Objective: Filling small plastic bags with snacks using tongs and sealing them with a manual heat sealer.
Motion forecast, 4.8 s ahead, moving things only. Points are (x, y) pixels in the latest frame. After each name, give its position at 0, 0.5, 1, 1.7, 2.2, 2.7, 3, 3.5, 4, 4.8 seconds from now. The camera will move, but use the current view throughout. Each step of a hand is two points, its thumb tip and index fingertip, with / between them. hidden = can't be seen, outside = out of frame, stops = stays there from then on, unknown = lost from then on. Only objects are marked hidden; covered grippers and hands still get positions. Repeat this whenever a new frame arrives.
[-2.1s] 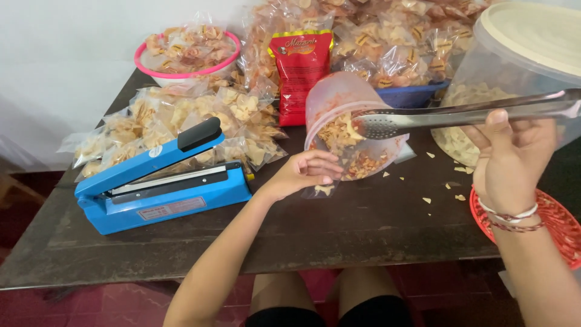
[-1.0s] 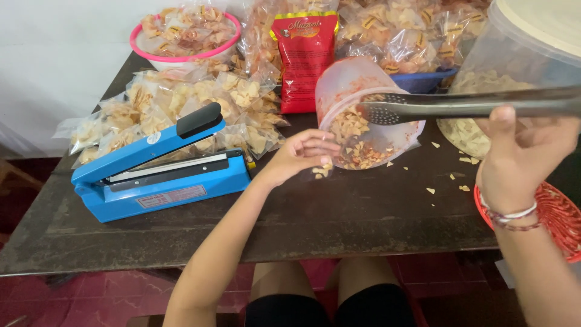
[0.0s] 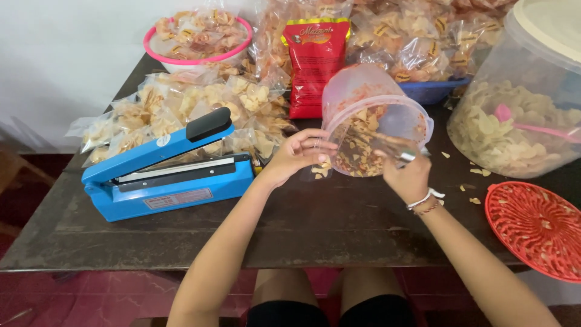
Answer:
metal tongs: (389, 145) (453, 100) (473, 73) (425, 86) (405, 156) (359, 138) (366, 134) (430, 111) (474, 106) (477, 100)
small clear plastic snack bag: (321, 162) (330, 171) (334, 176) (339, 169) (317, 143) (308, 136) (310, 137) (336, 172) (345, 177) (344, 175)
left hand: (325, 158)/(329, 133) (335, 172)/(342, 150) (340, 177)/(349, 155) (343, 178)/(353, 155) (315, 141)/(326, 123) (306, 134)/(315, 113) (314, 143)/(317, 111) (340, 180)/(349, 151) (349, 188)/(358, 163) (348, 183)/(355, 160)
right hand: (380, 152)/(386, 142) (459, 99)/(481, 98) (482, 65)/(507, 48) (428, 85)/(441, 52) (405, 169)/(408, 147) (371, 148)/(361, 134) (374, 143)/(369, 131) (444, 110)/(462, 99) (489, 101)/(494, 101) (493, 92)/(508, 85)

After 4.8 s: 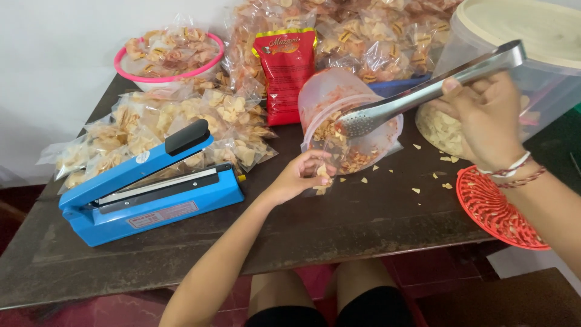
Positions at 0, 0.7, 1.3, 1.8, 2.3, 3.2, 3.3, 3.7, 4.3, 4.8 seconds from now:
metal tongs: (431, 91) (423, 91) (354, 149) (341, 160) (341, 160) (341, 160) (341, 160) (341, 160) (341, 160) (332, 157)
small clear plastic snack bag: (323, 173) (328, 170) (317, 164) (318, 164) (316, 166) (315, 168) (314, 168) (314, 167) (313, 164) (293, 148)
left hand: (328, 180)/(332, 158) (330, 179)/(332, 157) (314, 164)/(320, 139) (322, 171)/(326, 143) (319, 170)/(323, 142) (320, 173)/(326, 146) (320, 173)/(326, 146) (320, 173)/(326, 146) (318, 171)/(322, 145) (301, 153)/(302, 131)
right hand: (444, 83)/(455, 76) (436, 81)/(453, 76) (370, 162)/(351, 150) (359, 178)/(364, 164) (379, 181)/(394, 170) (358, 194)/(360, 174) (357, 195)/(359, 174) (357, 194)/(360, 174) (387, 180)/(395, 163) (342, 184)/(324, 183)

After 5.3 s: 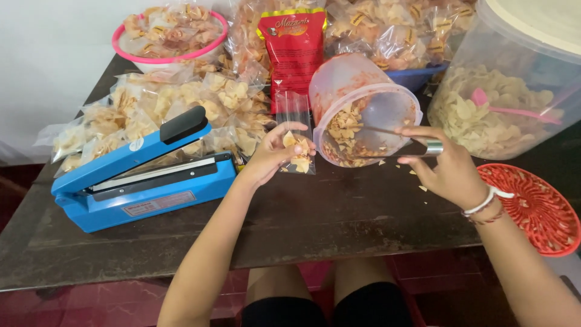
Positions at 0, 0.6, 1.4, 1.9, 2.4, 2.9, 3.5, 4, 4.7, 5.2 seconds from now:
metal tongs: (386, 145) (397, 129) (381, 144) (378, 133) (377, 148) (363, 144) (366, 144) (354, 132) (431, 107) (477, 88)
small clear plastic snack bag: (296, 142) (296, 144) (297, 145) (298, 146) (296, 144) (296, 144) (295, 144) (294, 146) (312, 167) (322, 168)
left hand: (301, 148)/(306, 130) (303, 150)/(308, 132) (306, 152)/(308, 130) (306, 152)/(309, 130) (304, 151)/(309, 131) (305, 151)/(308, 129) (303, 151)/(306, 128) (304, 153)/(307, 130) (327, 173)/(325, 157) (334, 183)/(333, 166)
right hand: (399, 160)/(407, 130) (408, 145)/(416, 120) (394, 157)/(401, 133) (384, 145)/(384, 125) (391, 163)/(397, 136) (371, 155)/(376, 135) (373, 154)/(383, 137) (370, 143)/(366, 129) (458, 98)/(470, 95) (500, 73)/(508, 69)

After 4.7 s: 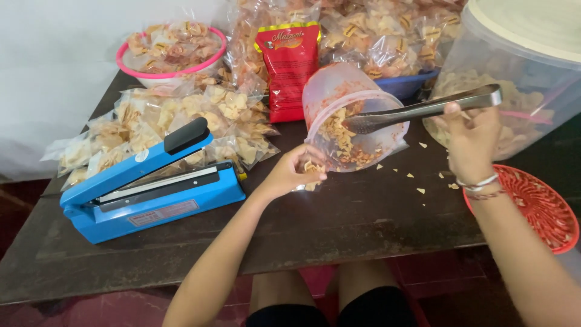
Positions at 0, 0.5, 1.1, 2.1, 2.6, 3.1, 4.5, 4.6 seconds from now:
metal tongs: (422, 110) (462, 90) (436, 79) (440, 74) (436, 82) (427, 95) (339, 164) (339, 164)
small clear plastic snack bag: (311, 171) (320, 171) (322, 171) (319, 170) (320, 169) (316, 165) (306, 154) (306, 155)
left hand: (326, 176)/(323, 161) (332, 186)/(331, 169) (333, 188)/(332, 170) (328, 179)/(333, 160) (328, 179)/(333, 160) (322, 166)/(329, 150) (313, 155)/(314, 135) (314, 156)/(315, 135)
right hand: (447, 101)/(459, 97) (482, 75)/(489, 72) (444, 72)/(458, 53) (452, 64)/(475, 37) (449, 74)/(470, 40) (428, 99)/(433, 85) (358, 182)/(356, 176) (360, 183)/(359, 176)

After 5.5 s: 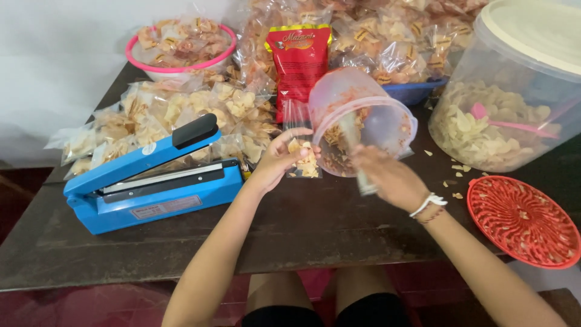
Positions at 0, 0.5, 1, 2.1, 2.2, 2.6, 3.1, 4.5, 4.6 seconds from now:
metal tongs: (357, 153) (385, 128) (417, 123) (478, 98) (483, 93) (464, 75) (355, 153) (362, 172) (362, 172)
small clear plastic snack bag: (301, 150) (305, 154) (312, 165) (321, 165) (322, 164) (324, 159) (310, 152) (361, 160) (359, 159)
left hand: (309, 151)/(311, 130) (313, 156)/(317, 135) (321, 166)/(326, 149) (335, 180)/(331, 162) (335, 180)/(332, 161) (334, 171)/(335, 159) (320, 153)/(319, 131) (361, 153)/(360, 147) (361, 153)/(360, 147)
right hand: (368, 173)/(354, 165) (385, 133)/(406, 126) (428, 120)/(447, 119) (513, 80)/(514, 75) (512, 76)/(515, 68) (489, 62)/(516, 44) (369, 174)/(350, 164) (371, 141)/(371, 140) (369, 142)/(369, 140)

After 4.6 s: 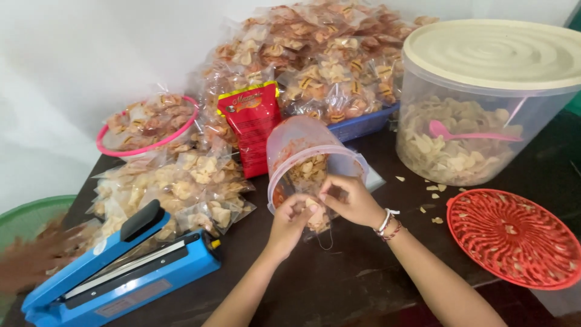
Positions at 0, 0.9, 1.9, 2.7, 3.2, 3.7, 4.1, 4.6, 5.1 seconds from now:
left hand: (316, 205)/(316, 198) (312, 200)/(312, 191) (314, 206)/(308, 187) (325, 219)/(315, 195) (325, 218)/(316, 190) (322, 214)/(315, 203) (321, 210)/(317, 195) (321, 208)/(318, 197) (315, 205)/(314, 198)
right hand: (319, 195)/(319, 193) (323, 190)/(322, 190) (317, 192)/(317, 186) (318, 193)/(320, 177) (317, 192)/(321, 181) (313, 195)/(315, 180) (312, 197)/(316, 184) (315, 197)/(322, 190) (316, 192)/(319, 179)

